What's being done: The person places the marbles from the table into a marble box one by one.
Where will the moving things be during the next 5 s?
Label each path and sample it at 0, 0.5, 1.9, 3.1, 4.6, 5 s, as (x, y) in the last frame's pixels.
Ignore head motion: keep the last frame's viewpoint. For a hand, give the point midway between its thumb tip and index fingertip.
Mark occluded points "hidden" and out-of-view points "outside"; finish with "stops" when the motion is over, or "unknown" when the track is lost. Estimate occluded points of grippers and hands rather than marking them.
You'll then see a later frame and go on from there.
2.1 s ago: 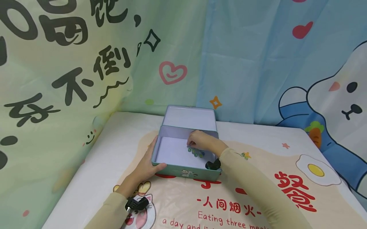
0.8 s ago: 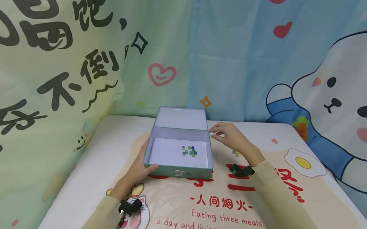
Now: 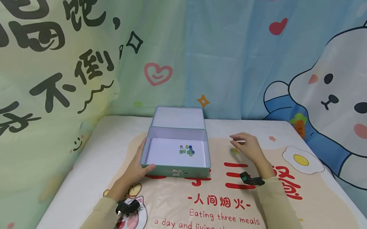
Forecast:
yellow-green glass marble: (235, 151) (235, 151) (235, 152) (234, 152) (224, 148) (221, 147)
right hand: (234, 139) (237, 144) (236, 152) (235, 153) (226, 147) (224, 146)

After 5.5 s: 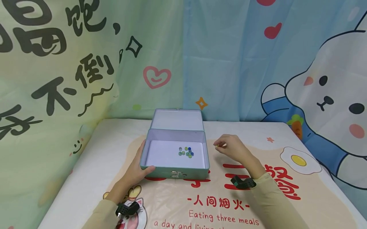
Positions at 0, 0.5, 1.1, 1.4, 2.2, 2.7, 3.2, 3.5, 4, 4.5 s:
yellow-green glass marble: (216, 146) (209, 146) (201, 145) (198, 145) (192, 145) (188, 142) (185, 141) (183, 141) stops
right hand: (218, 146) (212, 145) (205, 146) (202, 145) (197, 145) (193, 143) (191, 141) (188, 141) (186, 139) (186, 139)

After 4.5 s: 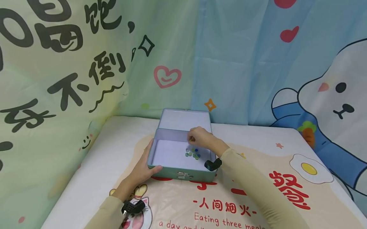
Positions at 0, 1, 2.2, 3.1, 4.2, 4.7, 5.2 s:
right hand: (193, 141) (192, 146) (191, 145) (194, 142) (219, 137) (230, 139) (237, 141)

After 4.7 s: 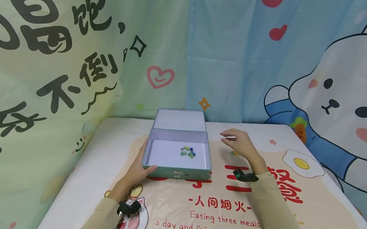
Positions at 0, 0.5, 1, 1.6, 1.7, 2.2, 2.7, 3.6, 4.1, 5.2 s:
green glass marble: (233, 153) (233, 153) (233, 153) (233, 153) (233, 153) (232, 153) (231, 152) (223, 147) (218, 146) (205, 140)
right hand: (224, 137) (231, 139) (235, 144) (235, 151) (234, 151) (234, 152) (233, 152) (227, 147) (222, 146) (209, 141)

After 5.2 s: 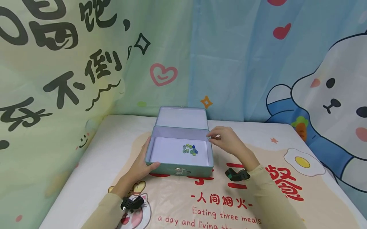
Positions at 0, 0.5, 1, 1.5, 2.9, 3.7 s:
green glass marble: (208, 137) (198, 135) (191, 134) (187, 132) (180, 145) (181, 147)
right hand: (211, 138) (202, 136) (197, 135) (192, 134) (186, 143) (185, 146)

